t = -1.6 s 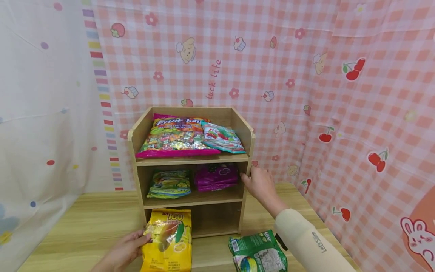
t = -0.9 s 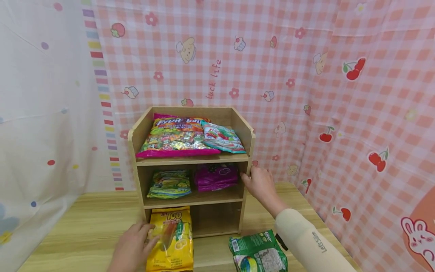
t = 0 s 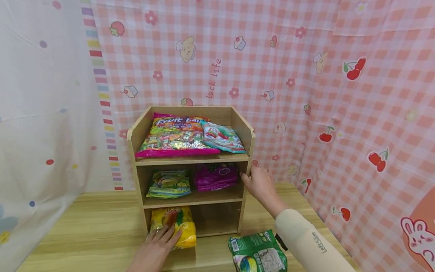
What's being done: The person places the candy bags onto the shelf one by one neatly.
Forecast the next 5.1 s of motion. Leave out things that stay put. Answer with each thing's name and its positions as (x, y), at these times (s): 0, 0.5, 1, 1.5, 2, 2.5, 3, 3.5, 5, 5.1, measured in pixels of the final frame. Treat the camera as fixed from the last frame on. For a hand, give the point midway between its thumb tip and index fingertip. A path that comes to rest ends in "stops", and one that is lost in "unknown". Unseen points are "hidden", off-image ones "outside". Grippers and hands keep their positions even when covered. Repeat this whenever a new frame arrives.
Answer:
left hand: (182, 243) (179, 240) (180, 252) (187, 256) (185, 245) (183, 244) (181, 249) (180, 249) (171, 238) (168, 237)

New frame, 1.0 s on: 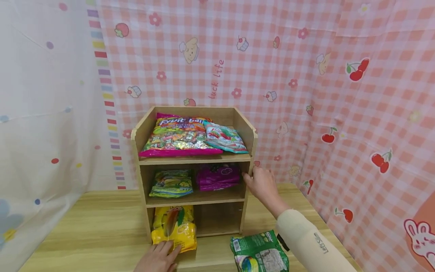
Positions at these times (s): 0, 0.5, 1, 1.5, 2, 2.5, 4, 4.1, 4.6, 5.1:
yellow Lot 100 candy bag: (175, 226) (174, 225) (174, 221) (174, 221) (174, 221) (174, 220) stops
left hand: (182, 251) (189, 255) (187, 245) (185, 243) (183, 248) (182, 248) (173, 238) (171, 237) (153, 229) (146, 212)

